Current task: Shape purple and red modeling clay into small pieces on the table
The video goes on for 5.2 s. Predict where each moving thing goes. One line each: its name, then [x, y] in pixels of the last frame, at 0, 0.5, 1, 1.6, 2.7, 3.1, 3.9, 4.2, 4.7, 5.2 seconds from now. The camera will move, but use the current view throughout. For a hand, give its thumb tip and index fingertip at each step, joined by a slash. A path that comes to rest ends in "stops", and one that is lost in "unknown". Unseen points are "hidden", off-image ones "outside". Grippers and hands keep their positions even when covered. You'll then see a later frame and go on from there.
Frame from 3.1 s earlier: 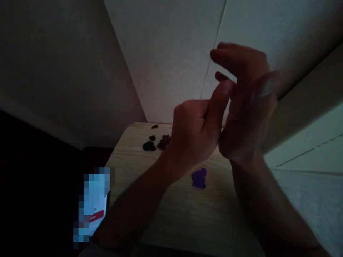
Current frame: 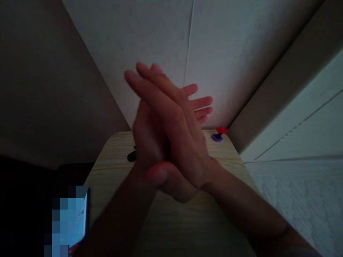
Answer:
purple clay ball: hidden [167, 130] hidden hidden hidden [199, 116] [183, 103] [177, 104] [181, 100] [177, 103]
right hand: [127, 158]/[132, 82] [143, 139]/[144, 81] [199, 116]/[171, 60] [194, 96]/[178, 119] [185, 96]/[174, 122] [176, 98]/[176, 124] [171, 103]/[167, 102] [166, 104]/[160, 97] [173, 105]/[169, 92] [204, 90]/[194, 83]

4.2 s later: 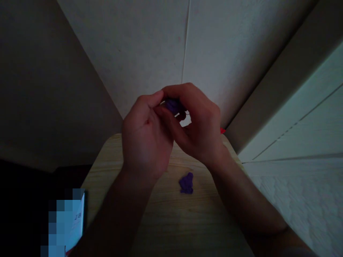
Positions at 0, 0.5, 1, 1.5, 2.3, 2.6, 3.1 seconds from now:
left hand: [161, 86]/[174, 92] [170, 86]/[184, 86] [128, 75]/[135, 120] [138, 72]/[173, 97] [153, 86]/[174, 86] [173, 91]/[199, 95] [171, 96]/[191, 114]
right hand: [162, 106]/[156, 100] [169, 107]/[164, 95] [198, 93]/[188, 86] [171, 114]/[162, 84] [190, 92]/[185, 127] [173, 105]/[181, 138] [158, 115]/[163, 144]

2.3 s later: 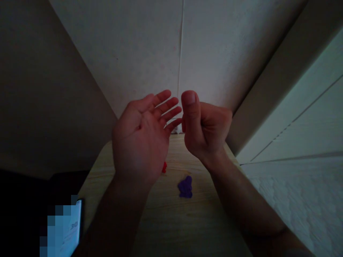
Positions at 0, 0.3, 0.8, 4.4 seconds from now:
left hand: [149, 93]/[169, 93] [168, 98]/[193, 101] [166, 103]/[186, 120] unknown
right hand: [183, 99]/[180, 132] [168, 112]/[177, 142] [154, 121]/[160, 150] [164, 133]/[140, 73]

